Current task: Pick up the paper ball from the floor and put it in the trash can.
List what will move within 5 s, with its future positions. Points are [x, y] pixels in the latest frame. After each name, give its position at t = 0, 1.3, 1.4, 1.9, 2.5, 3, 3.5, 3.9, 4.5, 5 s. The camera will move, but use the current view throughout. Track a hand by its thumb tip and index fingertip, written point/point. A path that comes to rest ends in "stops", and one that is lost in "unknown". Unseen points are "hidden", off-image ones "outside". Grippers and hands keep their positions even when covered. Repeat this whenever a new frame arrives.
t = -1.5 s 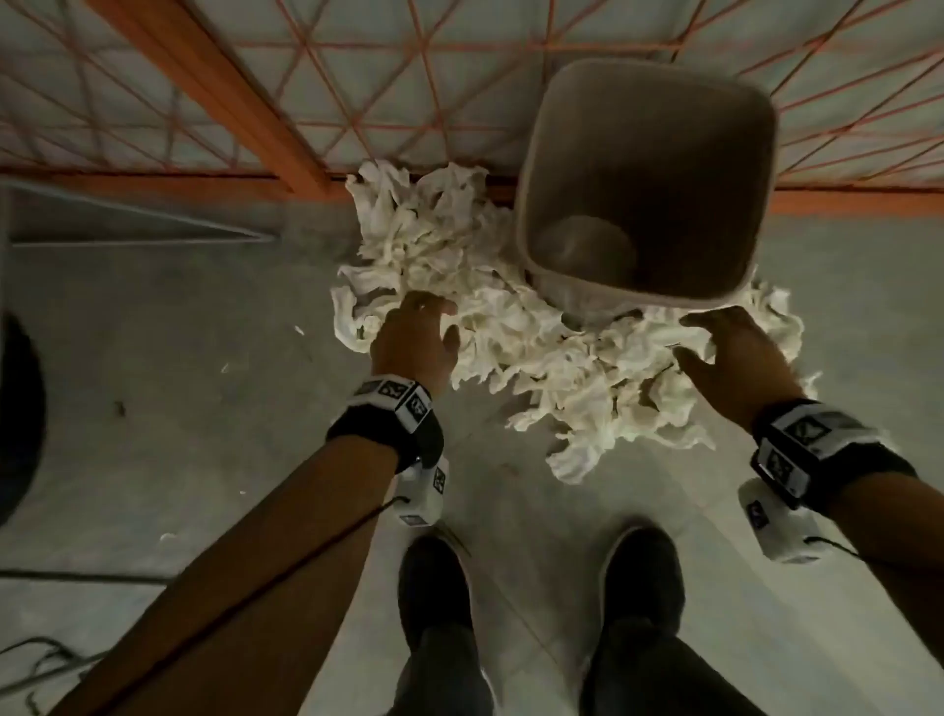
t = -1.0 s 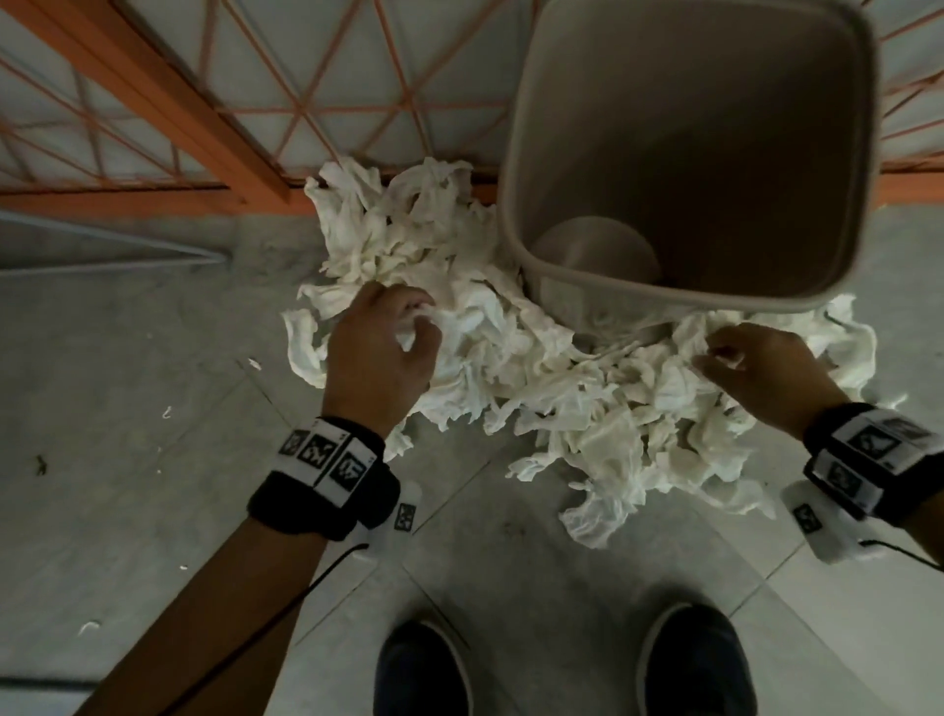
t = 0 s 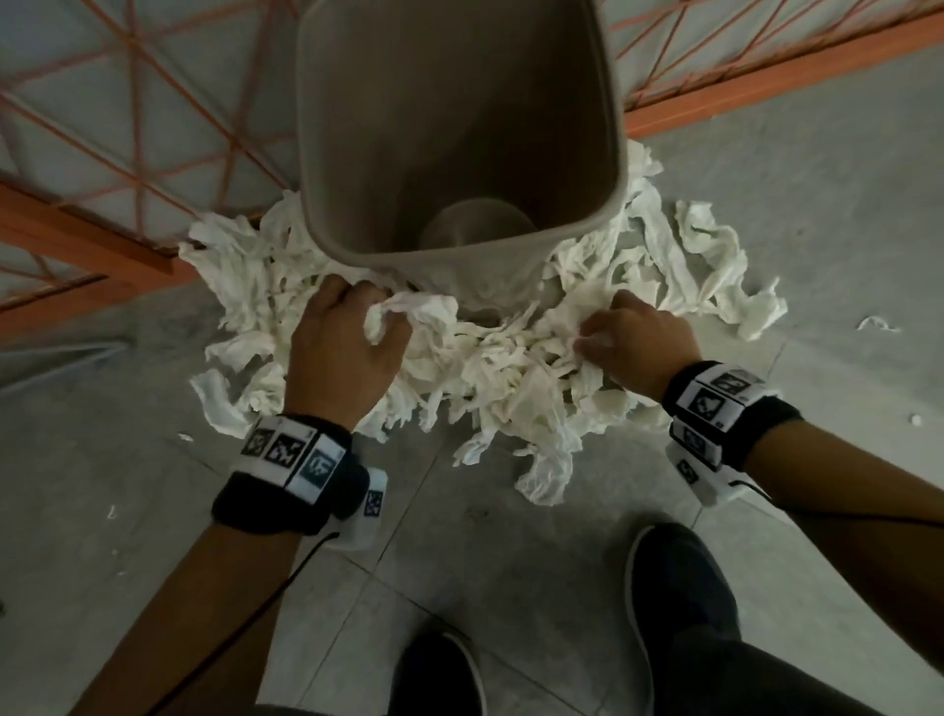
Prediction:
crumpled white paper: [406, 313] [508, 404] [509, 411] [551, 403] [603, 459] [559, 378] [566, 412] [561, 414] [561, 355] [600, 347]
crumpled white paper: [583, 362] [621, 392] [633, 393] [653, 396] [672, 377] [625, 424] [611, 354] [660, 403] [623, 455] [666, 387]
left hand: [397, 317]/[383, 311] [514, 433]/[512, 386] [504, 431]/[503, 405] [547, 419]/[568, 364] [613, 447]/[619, 444] [560, 366]/[569, 338] [545, 425]/[581, 393] [552, 436]/[548, 405] [548, 366]/[558, 346] [579, 353]/[627, 304]
right hand: [574, 341]/[585, 330] [646, 367]/[624, 344] [633, 365]/[631, 362] [659, 388]/[670, 342] [646, 405]/[659, 408] [660, 355]/[652, 370] [632, 368]/[604, 331] [660, 405]/[676, 405] [609, 470]/[595, 423] [680, 370]/[670, 373]

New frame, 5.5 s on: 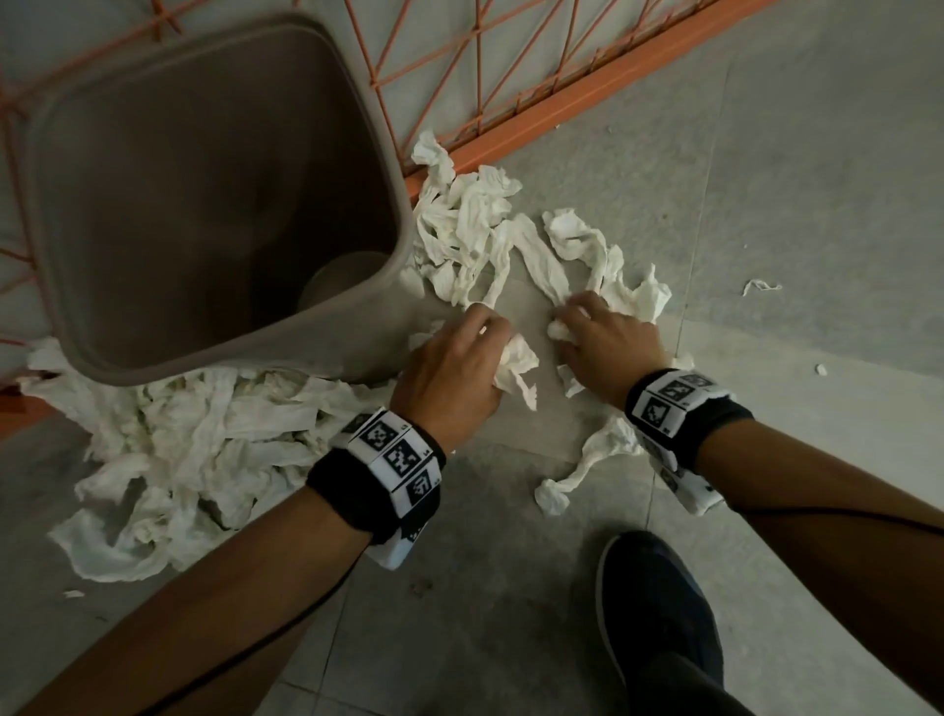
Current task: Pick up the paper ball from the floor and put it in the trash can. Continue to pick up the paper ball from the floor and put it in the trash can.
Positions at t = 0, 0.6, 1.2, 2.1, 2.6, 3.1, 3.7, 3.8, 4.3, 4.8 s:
crumpled white paper: [513, 366] [505, 337] [453, 414] [285, 241] [285, 268] stops
crumpled white paper: [568, 343] [590, 296] [590, 286] [333, 208] [350, 254] stops
crumpled white paper: hidden [452, 204] [452, 204] [452, 204] [452, 204] [452, 204] [514, 283] [510, 287] [528, 327] [553, 388]
left hand: [485, 386]/[497, 351] [504, 350]/[501, 320] [471, 351]/[408, 393] [177, 277]/[159, 147] [493, 419]/[510, 385] [475, 314]/[488, 251] [509, 327]/[513, 304] [499, 337]/[508, 295] [492, 385]/[497, 370] [474, 401]/[472, 383]
right hand: [561, 342]/[562, 312] [595, 326]/[589, 259] [560, 305]/[579, 317] [132, 98]/[137, 46] [536, 429]/[534, 396] [600, 493]/[584, 479] [526, 235]/[525, 228] [494, 256]/[489, 222] [561, 280]/[544, 285] [551, 332]/[558, 343]

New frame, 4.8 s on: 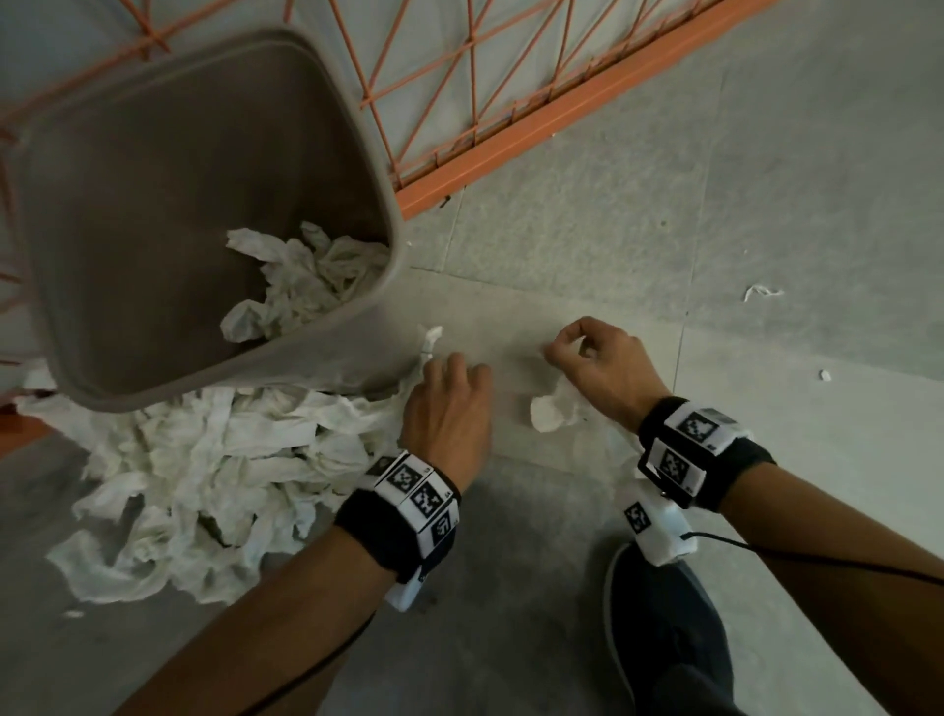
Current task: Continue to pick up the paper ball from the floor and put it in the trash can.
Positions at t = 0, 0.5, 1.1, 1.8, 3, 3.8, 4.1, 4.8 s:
crumpled white paper: [553, 402] [467, 429] [373, 432] [312, 480] [294, 476] [272, 493] [284, 493] [269, 514]
left hand: [473, 414]/[472, 395] [417, 446]/[415, 434] [368, 460]/[354, 422] [261, 505]/[268, 470] [250, 521]/[223, 467] [188, 509]/[166, 485] [192, 480]/[188, 491] [247, 521]/[241, 501]
right hand: [550, 344]/[557, 354] [475, 377]/[459, 362] [424, 379]/[433, 379] [364, 476]/[368, 425] [383, 433]/[351, 417] [344, 448]/[346, 425] [342, 443]/[378, 458] [293, 485]/[322, 479]

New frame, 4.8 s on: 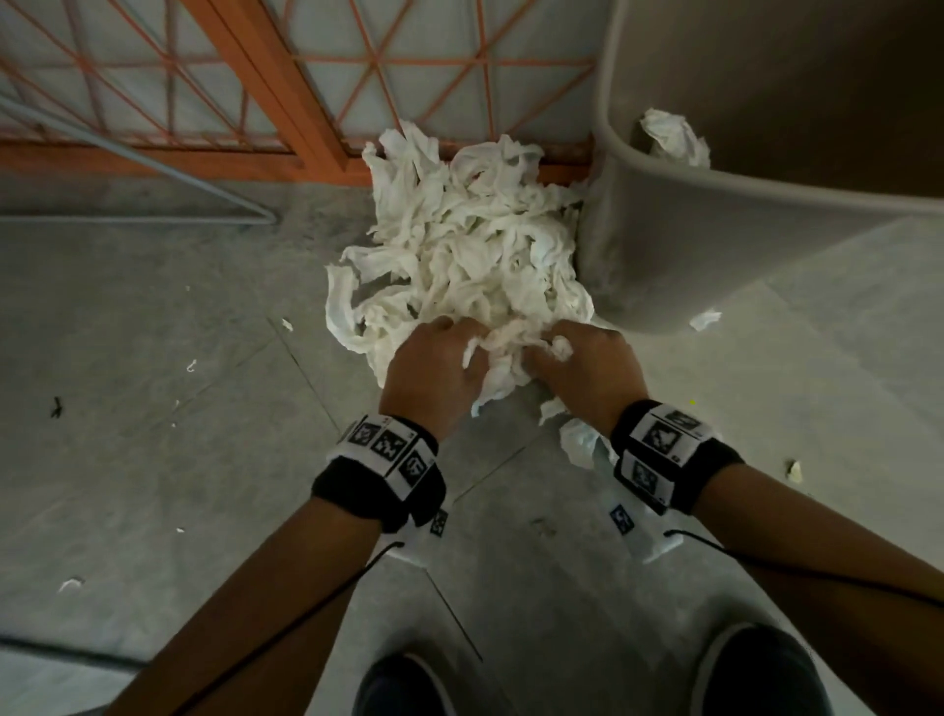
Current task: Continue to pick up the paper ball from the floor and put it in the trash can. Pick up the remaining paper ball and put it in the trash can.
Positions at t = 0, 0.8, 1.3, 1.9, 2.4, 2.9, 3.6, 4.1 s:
crumpled white paper: [509, 357] [487, 361] [526, 384] [492, 368] [522, 376] [727, 37] [698, 108] [698, 108]
crumpled white paper: [376, 313] [376, 313] [376, 313] [376, 313] [376, 313] [376, 313] [376, 313] [544, 420]
left hand: [488, 349]/[486, 332] [314, 283]/[294, 317] [504, 421]/[497, 368] [429, 361]/[432, 346] [469, 380]/[477, 337] unknown
right hand: [530, 351]/[551, 364] [550, 403]/[564, 396] [547, 367]/[521, 303] [537, 385]/[537, 326] [548, 392]/[560, 388] outside outside [578, 443]/[559, 388]

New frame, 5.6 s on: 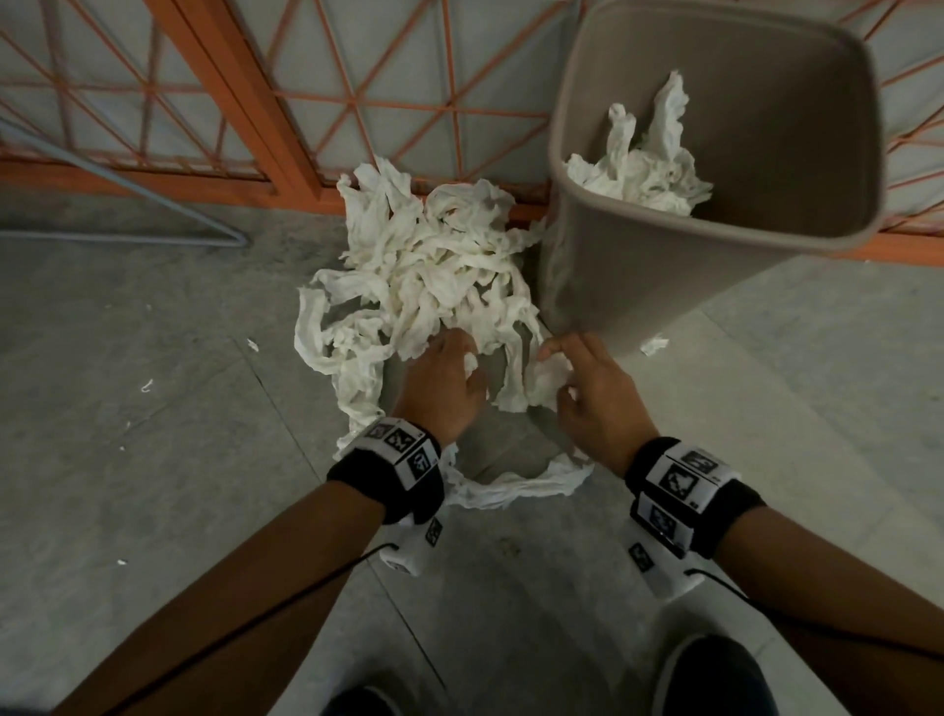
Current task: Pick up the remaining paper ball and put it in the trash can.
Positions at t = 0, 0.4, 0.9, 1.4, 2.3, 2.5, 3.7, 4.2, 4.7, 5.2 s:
crumpled white paper: [516, 384] [489, 385] [542, 452] [425, 402] [363, 454] [350, 476] [401, 420] [444, 473] [569, 255] [746, 51]
left hand: [478, 371]/[471, 354] [454, 351]/[460, 352] [486, 355]/[490, 338] [384, 354]/[381, 363] [353, 494]/[350, 491] [308, 504]/[302, 507] [365, 389]/[359, 335] [416, 428]/[437, 441] [565, 297]/[607, 238] [762, 40]/outside
right hand: [566, 394]/[542, 359] [513, 410]/[519, 394] [584, 422]/[576, 412] [508, 496]/[506, 473] [360, 461]/[352, 420] [377, 468]/[382, 439] [384, 432]/[387, 405] [408, 464]/[392, 438] [612, 174]/[565, 206] outside

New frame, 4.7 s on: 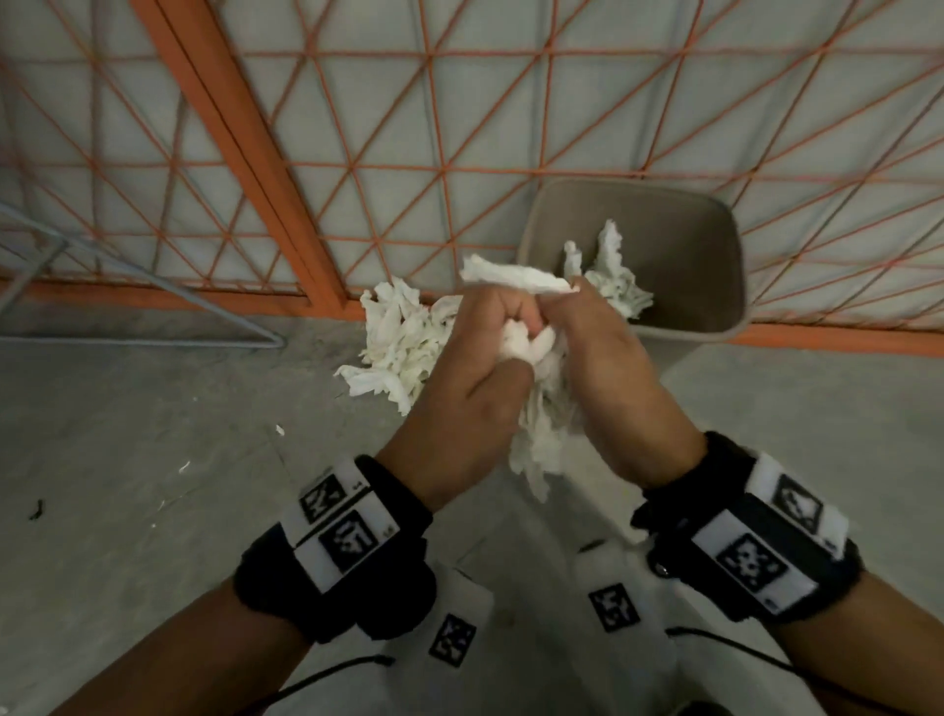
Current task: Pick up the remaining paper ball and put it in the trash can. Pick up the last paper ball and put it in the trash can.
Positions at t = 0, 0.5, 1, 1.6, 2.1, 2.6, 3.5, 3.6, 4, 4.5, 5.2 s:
crumpled white paper: [531, 347] [640, 216] [608, 280] stops
crumpled white paper: [406, 343] [406, 343] [406, 343] [406, 343] [409, 344] [420, 346] [424, 354] [426, 349] [406, 347] [438, 351] [434, 365]
left hand: [519, 373]/[540, 336] [634, 218]/[650, 157] [571, 231]/[594, 226] [364, 399]/[382, 376] [363, 396]/[369, 387] [399, 346]/[385, 354] [381, 331]/[370, 322] [395, 329]/[386, 326] [337, 330]/[339, 335] [385, 339]/[381, 354] [381, 432]/[369, 401]
right hand: [541, 298]/[517, 316] [667, 164]/[656, 155] [656, 217]/[630, 226] [452, 413]/[439, 394] [426, 379]/[428, 348] [444, 342]/[425, 345] [442, 350]/[445, 353] [435, 354]/[446, 358] [445, 360]/[459, 357] [416, 385]/[410, 378] [429, 406]/[440, 411]

